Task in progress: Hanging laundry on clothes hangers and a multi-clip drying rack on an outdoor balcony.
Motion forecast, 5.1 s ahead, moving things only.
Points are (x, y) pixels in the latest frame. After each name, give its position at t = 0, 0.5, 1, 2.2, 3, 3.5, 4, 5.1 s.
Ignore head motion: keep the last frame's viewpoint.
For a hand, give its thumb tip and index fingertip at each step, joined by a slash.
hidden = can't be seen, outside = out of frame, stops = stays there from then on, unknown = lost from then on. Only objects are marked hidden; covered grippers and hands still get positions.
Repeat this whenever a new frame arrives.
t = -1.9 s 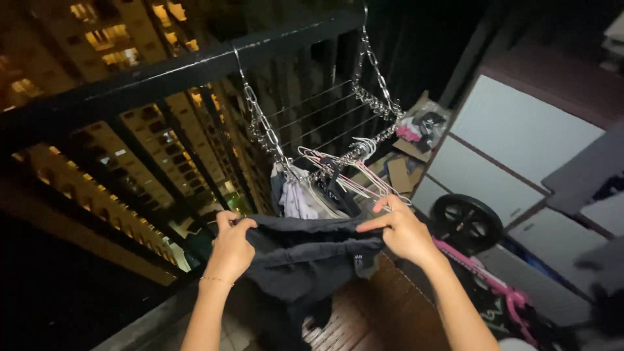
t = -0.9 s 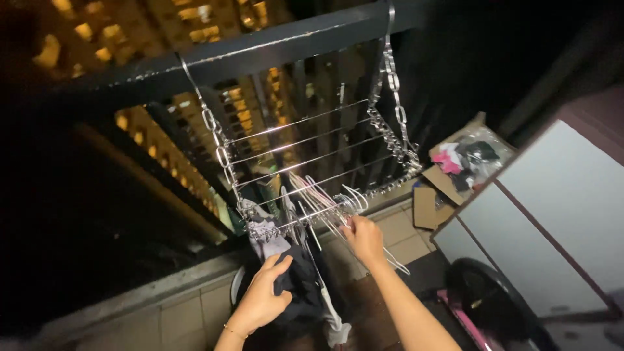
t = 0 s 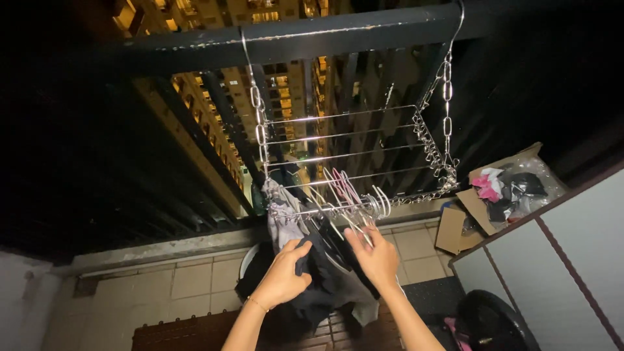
black trousers: (310, 288) (277, 301) outside outside outside outside outside hidden
pale green hanger: (351, 226) (404, 323) outside outside outside outside outside hidden
left hand: (306, 279)/(310, 244) (278, 290)/(292, 253) (231, 346)/(264, 320) outside/(278, 327) (248, 316)/(252, 300) (278, 331)/(283, 319) (287, 303)/(292, 297) unknown
right hand: (350, 233)/(361, 234) (432, 337)/(421, 339) outside outside outside outside outside unknown

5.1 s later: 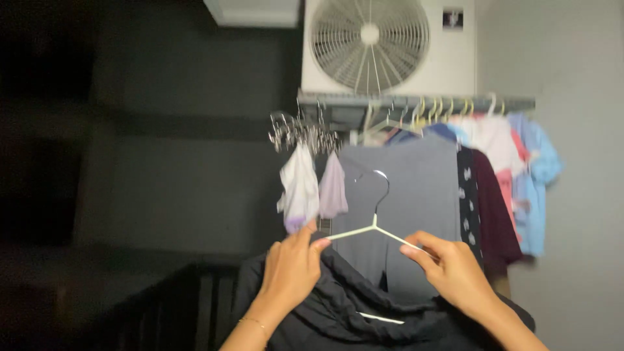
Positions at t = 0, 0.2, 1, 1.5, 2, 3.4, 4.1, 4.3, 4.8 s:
black trousers: (375, 317) (402, 253) (427, 169) (422, 169) (420, 162) (365, 228) (365, 228) hidden hidden
pale green hanger: (375, 232) (375, 182) (391, 111) (388, 112) (395, 102) hidden hidden hidden hidden
left hand: (324, 242)/(310, 234) (322, 209)/(311, 207) (347, 169)/(345, 173) (356, 174)/(342, 167) (343, 161)/(340, 151) (307, 334)/(316, 311) outside outside unknown
right hand: (404, 248)/(412, 253) (406, 189)/(412, 186) (409, 106)/(412, 105) (404, 105)/(410, 105) (409, 98)/(416, 96) (356, 324)/(358, 295) outside outside unknown

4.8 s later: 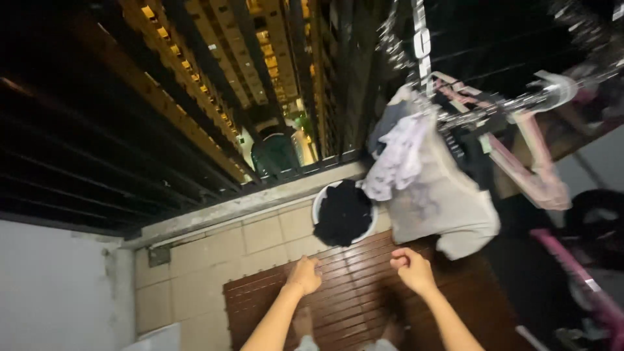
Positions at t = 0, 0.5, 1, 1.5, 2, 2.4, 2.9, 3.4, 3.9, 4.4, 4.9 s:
black shirt with blue tag: (345, 214) (345, 214) (341, 210) (332, 202) (336, 224) (368, 227) (443, 238) (487, 220) (497, 219) (466, 220) (448, 233)
pale green hanger: hidden hidden hidden hidden hidden (506, 155) (521, 139) (508, 124) (515, 128) (587, 223) (612, 271)
left hand: (321, 272)/(324, 261) (307, 264)/(306, 254) (310, 249)/(310, 241) (331, 233)/(318, 205) (285, 211)/(285, 204) (296, 188)/(291, 185) (401, 227)/(399, 216) (437, 220)/(439, 209) (438, 207)/(435, 200) (442, 160)/(433, 159) (443, 188)/(439, 176)
right hand: (397, 261)/(397, 254) (347, 245)/(353, 242) (350, 223)/(356, 225) (356, 198)/(357, 199) (421, 212)/(426, 212) (497, 251)/(500, 240) (520, 190)/(518, 189) (508, 147)/(513, 145) (497, 139)/(501, 144) (551, 201)/(553, 224) (613, 275)/(583, 276)

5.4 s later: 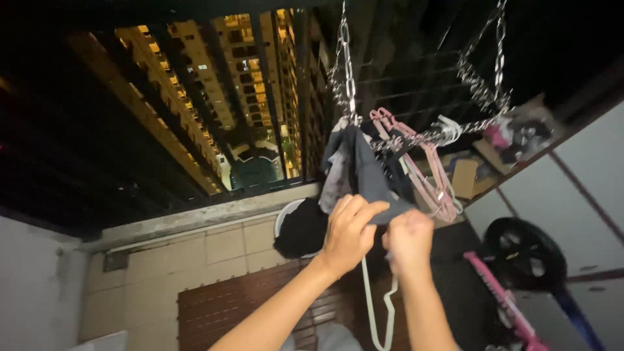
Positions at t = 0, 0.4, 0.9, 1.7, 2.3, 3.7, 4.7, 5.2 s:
black shirt with blue tag: (372, 185) (378, 183) (363, 239) (380, 268) (443, 269) (456, 198) (443, 190) (443, 190)
pale green hanger: (380, 273) (380, 241) (378, 203) (413, 252) (533, 243) (460, 138) (480, 149) (480, 149)
pink hanger: hidden hidden hidden hidden hidden (440, 164) (424, 151) (419, 149)
left hand: (372, 223)/(383, 205) (345, 277)/(339, 234) (301, 195)/(284, 159) (357, 216)/(340, 157) (364, 158)/(351, 141) (415, 168)/(411, 167) (412, 212)/(407, 213) (347, 249)/(343, 247)
right hand: (394, 215)/(393, 223) (410, 169)/(409, 183) (380, 176)/(380, 191) (408, 223)/(410, 242) (533, 261)/(521, 276) (462, 146)/(466, 153) (427, 172)/(426, 171) (438, 167)/(445, 164)

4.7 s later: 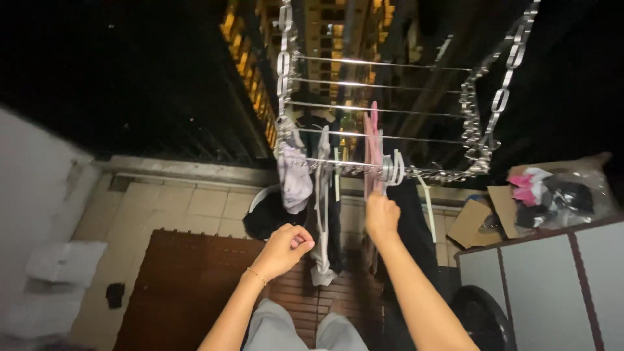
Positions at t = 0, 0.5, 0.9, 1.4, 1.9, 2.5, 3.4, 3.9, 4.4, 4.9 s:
pink hanger: (372, 180) (368, 175) (372, 186) (375, 178) (365, 195) (346, 270) (226, 258) (279, 246) (277, 245) (275, 241)
dark grey garment: (268, 216) (268, 216) (268, 216) (268, 216) (268, 216) (268, 216) (268, 216) (268, 216) (275, 211) (278, 208)
left hand: (311, 244)/(308, 243) (234, 255)/(232, 251) (192, 259)/(191, 258) (216, 258)/(215, 257) (234, 261)/(231, 259) (260, 264)/(259, 261) (216, 225)/(220, 228) (264, 230)/(260, 214) (257, 229)/(258, 223) (268, 215)/(270, 214)
right hand: (377, 203)/(377, 203) (391, 203)/(400, 202) (385, 197)/(402, 189) (403, 194)/(406, 191) (394, 175)/(396, 185) (392, 256)/(395, 261) (246, 262)/(243, 263) (284, 257)/(284, 258) (282, 257)/(282, 258) (279, 252)/(279, 253)

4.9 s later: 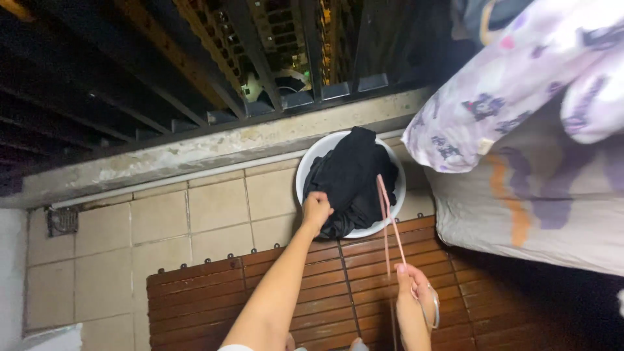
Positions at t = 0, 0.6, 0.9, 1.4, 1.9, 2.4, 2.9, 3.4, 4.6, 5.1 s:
pink hanger: (395, 253) (454, 257) (383, 320) hidden hidden hidden hidden hidden hidden hidden
dark grey garment: (346, 185) hidden hidden hidden hidden hidden hidden hidden outside hidden
right hand: (400, 269)/(396, 268) outside/(408, 318) outside unknown

